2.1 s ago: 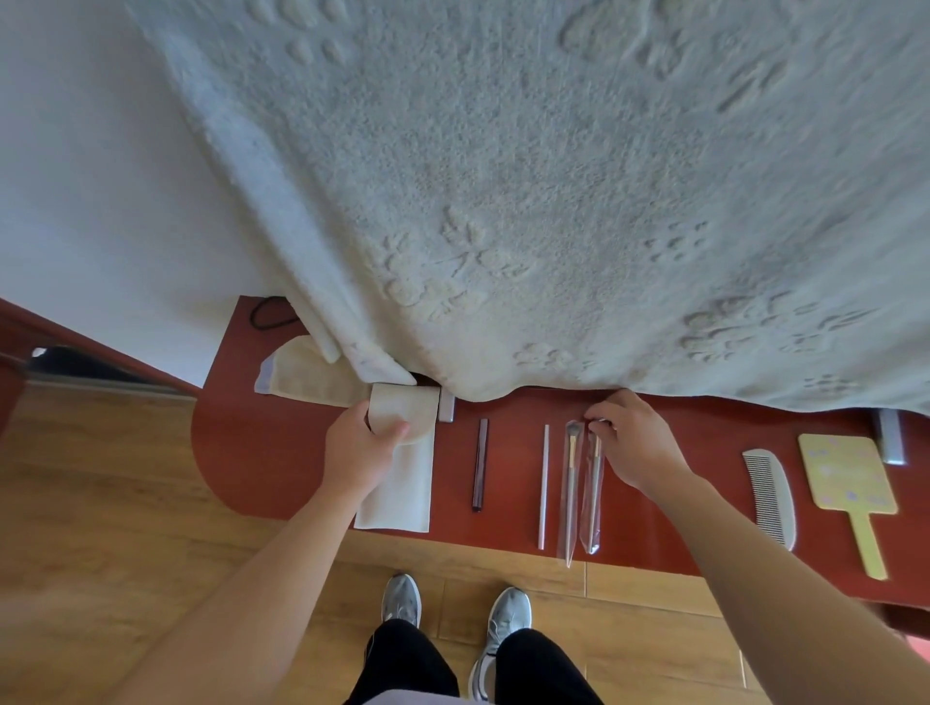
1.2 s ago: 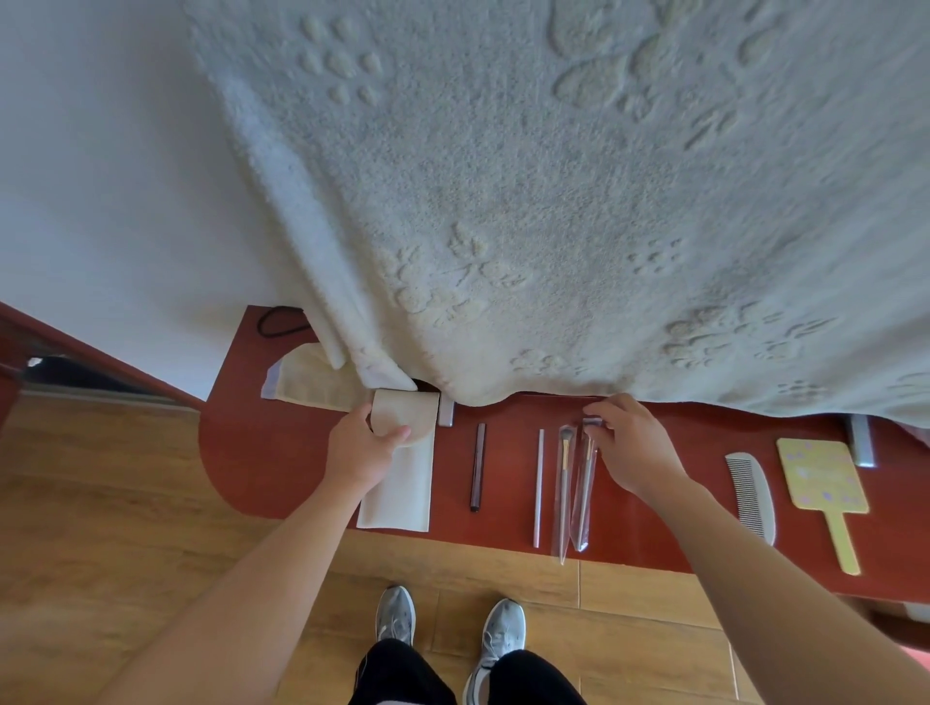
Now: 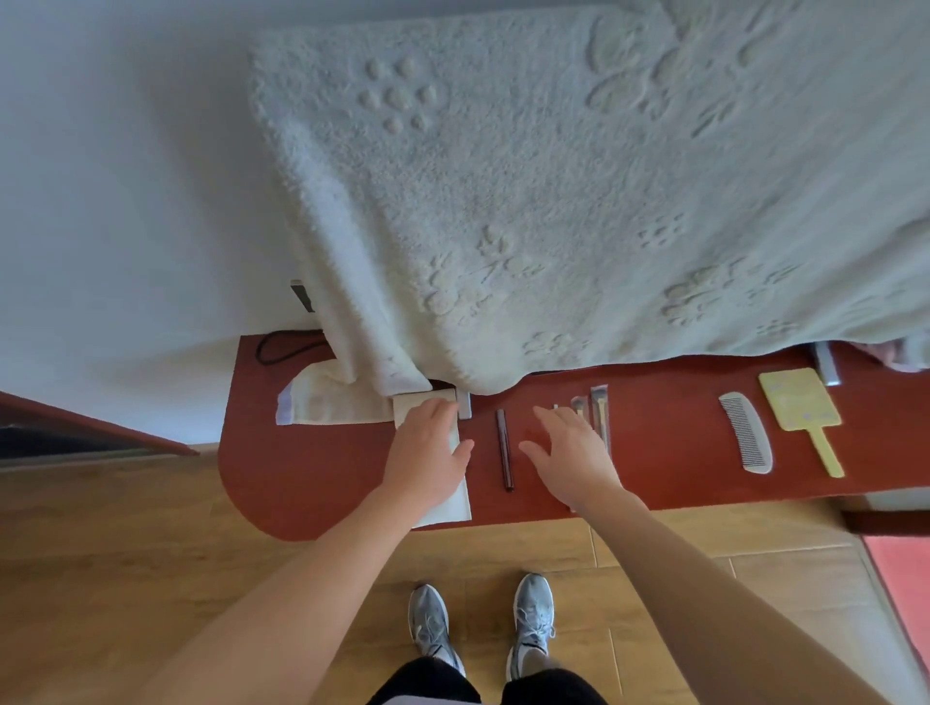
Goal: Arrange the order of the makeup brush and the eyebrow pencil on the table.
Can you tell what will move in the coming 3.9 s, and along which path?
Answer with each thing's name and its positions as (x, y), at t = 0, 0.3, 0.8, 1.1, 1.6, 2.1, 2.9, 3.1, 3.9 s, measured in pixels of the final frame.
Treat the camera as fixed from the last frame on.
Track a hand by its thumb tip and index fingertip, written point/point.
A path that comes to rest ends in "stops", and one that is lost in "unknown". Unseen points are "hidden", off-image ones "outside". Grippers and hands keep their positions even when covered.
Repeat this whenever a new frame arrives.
dark eyebrow pencil: (504, 449) (504, 449) (504, 449) (504, 449) (504, 449) (504, 449) (504, 449) (504, 449) (558, 435)
left hand: (468, 436)/(455, 403) (505, 425)/(492, 387) (637, 421)/(616, 381) (709, 407)/(689, 368) (790, 390)/(767, 354) (709, 414)/(677, 378) (484, 429)/(480, 404) (473, 432)/(472, 408) (541, 402)/(533, 384)
right hand: (525, 436)/(537, 401) (563, 441)/(583, 408) (706, 445)/(718, 411) (800, 437)/(805, 406) (882, 427)/(885, 397) (814, 422)/(803, 385) (536, 451)/(539, 432) (505, 454)/(517, 445) (553, 452)/(560, 457)

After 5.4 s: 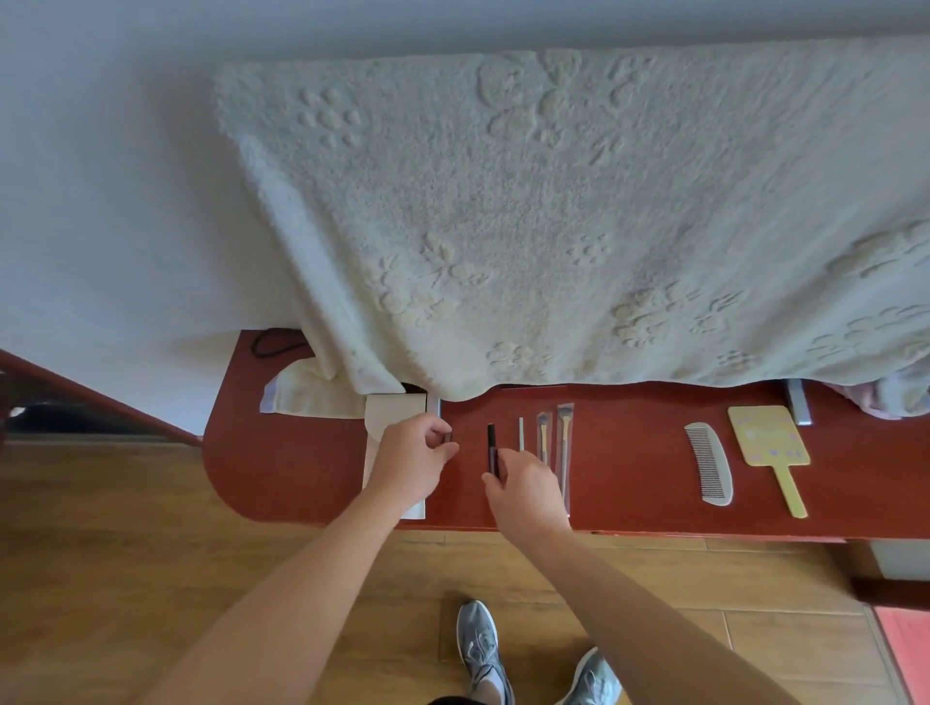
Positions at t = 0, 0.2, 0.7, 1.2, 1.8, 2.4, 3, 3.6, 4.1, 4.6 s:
thin white cosmetic pencil: (522, 435) (522, 435) (522, 435) (522, 435) (520, 443) (577, 438) (583, 452) (528, 447) (508, 446) (505, 450)
dark pencil cap: (440, 438) (448, 462) (450, 472) hidden hidden hidden hidden (453, 484) stops
small white pencil cap: hidden hidden hidden hidden hidden (582, 400) (576, 370) (476, 407) (453, 425) (453, 433)
left hand: (456, 442)/(451, 430) (460, 462)/(454, 448) (461, 467)/(455, 458) (468, 442)/(463, 429) (490, 427)/(486, 414) (586, 406)/(583, 390) (585, 372)/(585, 365) (480, 412)/(480, 401) (456, 428)/(455, 413) (459, 436)/(454, 419)
right hand: (490, 467)/(495, 477) (483, 463)/(490, 468) (474, 465)/(483, 468) (515, 452)/(521, 452) (525, 464)/(520, 464) (585, 463)/(578, 462) (590, 488)/(584, 484) (533, 464)/(537, 472) (507, 457)/(505, 456) (507, 459)/(506, 459)

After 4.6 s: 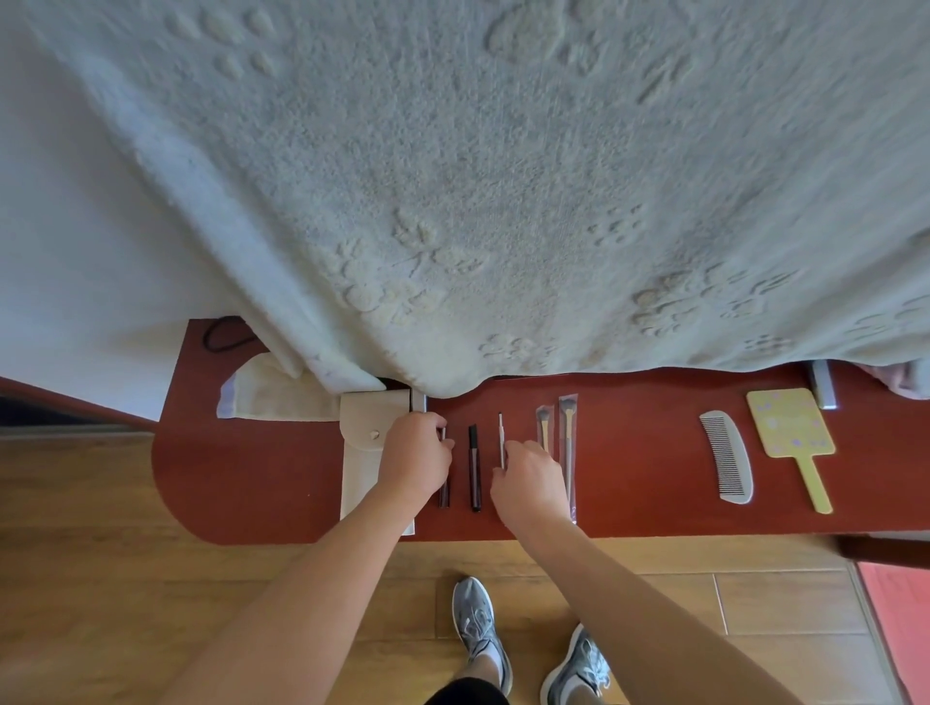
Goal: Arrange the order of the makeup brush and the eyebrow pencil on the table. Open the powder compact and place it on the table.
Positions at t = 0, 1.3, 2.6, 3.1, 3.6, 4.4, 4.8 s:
thin white cosmetic pencil: (503, 452) (510, 475) (510, 475) (510, 475) (510, 475) (510, 475) hidden
left hand: (450, 437)/(444, 416) (557, 424)/(540, 390) (822, 429)/(787, 379) outside outside outside outside
right hand: (505, 461)/(504, 461) (609, 456)/(621, 425) outside outside outside outside outside

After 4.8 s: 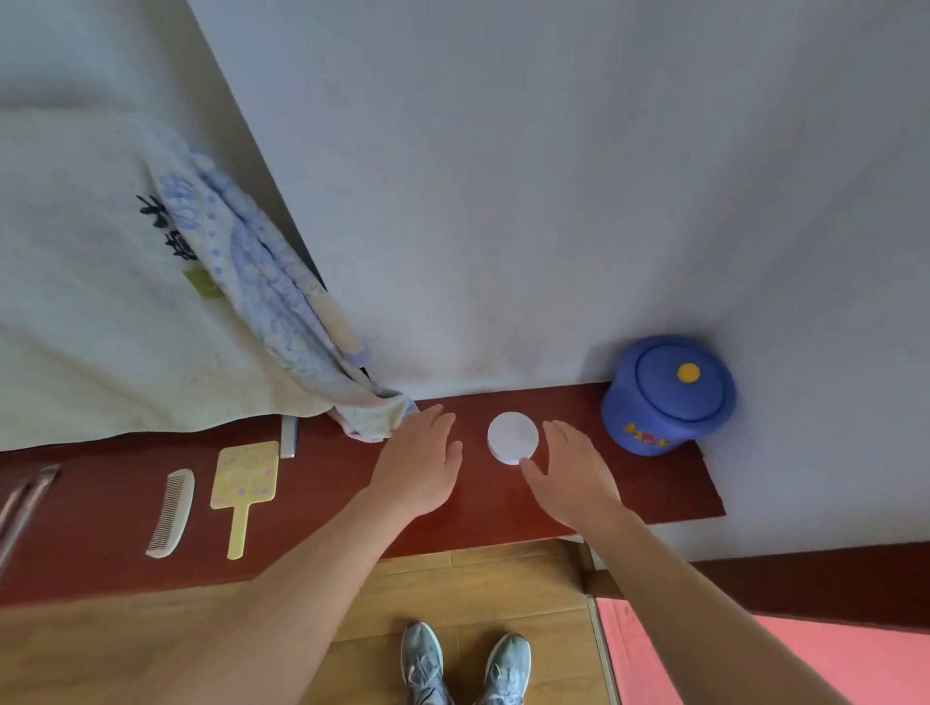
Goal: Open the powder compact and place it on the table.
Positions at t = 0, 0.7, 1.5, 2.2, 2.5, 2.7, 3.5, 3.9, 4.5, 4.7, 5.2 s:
left hand: (456, 436)/(449, 405) (500, 435)/(493, 399) (501, 454)/(502, 409) (498, 443)/(505, 411) (494, 428)/(505, 411) (493, 416)/(495, 404) (488, 405)/(499, 403) (488, 401)/(497, 401) (489, 407)/(500, 402) (491, 413)/(492, 400) (476, 434)/(456, 387)
right hand: (525, 453)/(549, 416) (511, 461)/(543, 400) (510, 459)/(525, 404) (512, 461)/(538, 396) (510, 462)/(539, 396) (511, 462)/(539, 397) (509, 464)/(537, 400) (509, 462)/(536, 400) (510, 460)/(539, 398) (506, 466)/(543, 400) (514, 460)/(549, 401)

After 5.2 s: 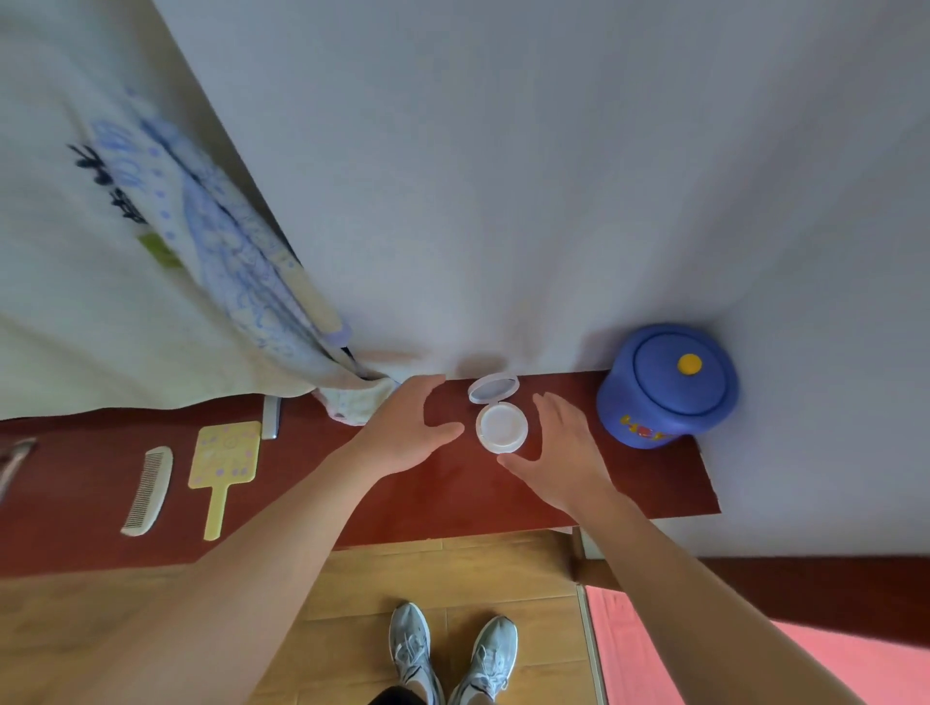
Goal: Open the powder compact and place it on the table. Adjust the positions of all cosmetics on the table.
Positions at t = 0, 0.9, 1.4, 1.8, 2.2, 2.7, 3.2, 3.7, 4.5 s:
left hand: (461, 422)/(443, 371) (269, 522)/(259, 468) (200, 628)/(195, 556) outside/(118, 687) outside outside outside outside outside
right hand: (500, 450)/(541, 389) (409, 523)/(431, 477) (417, 606)/(438, 561) outside/(382, 631) outside outside outside outside outside

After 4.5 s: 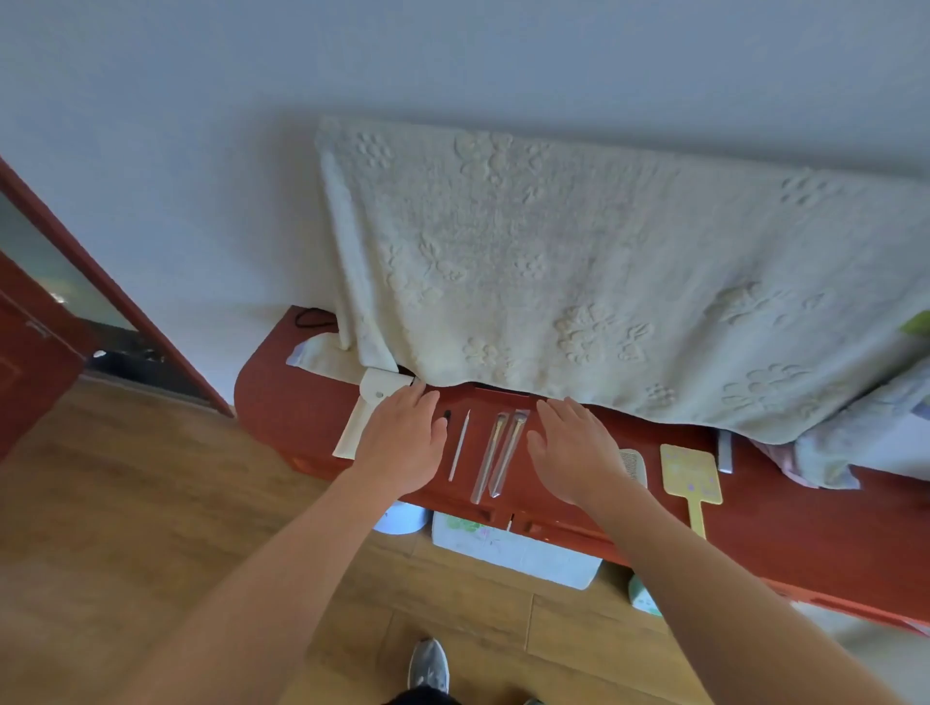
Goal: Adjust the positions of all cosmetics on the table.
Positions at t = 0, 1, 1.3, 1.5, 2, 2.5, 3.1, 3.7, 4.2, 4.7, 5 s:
larger makeup brush in clear sleeve: (509, 452) (509, 452) (508, 450) (509, 449) (526, 455) (534, 455) (537, 450) (526, 433) stops
smaller makeup brush in clear sleeve: (490, 458) (490, 458) (491, 452) (492, 450) (503, 449) (512, 446) (515, 440) (507, 410) stops
dark eyebrow pencil: (446, 417) (446, 417) (446, 417) (446, 417) (446, 417) (446, 417) (446, 417) (446, 417) (443, 431) (449, 433) (463, 437)
thin white cosmetic pencil: (459, 445) (459, 445) (459, 445) (459, 445) (459, 445) (459, 445) (459, 445) (459, 445) (462, 445) (476, 443) (490, 445)
left hand: (442, 413)/(434, 397) (498, 439)/(496, 433) (499, 441)/(499, 440) (500, 441)/(502, 439) (508, 445)/(509, 435) (519, 444)/(517, 429) (520, 440)/(519, 428) (448, 422)/(447, 408) (445, 432)/(446, 418) (450, 436)/(453, 420) (465, 441)/(467, 423)
right hand: (533, 424)/(541, 395) (509, 439)/(515, 436) (511, 441)/(513, 438) (510, 441)/(512, 441) (529, 450)/(527, 452) (533, 451)/(532, 451) (539, 448)/(538, 449) (479, 433)/(482, 436) (461, 437)/(464, 438) (472, 443)/(472, 442) (485, 447)/(486, 447)

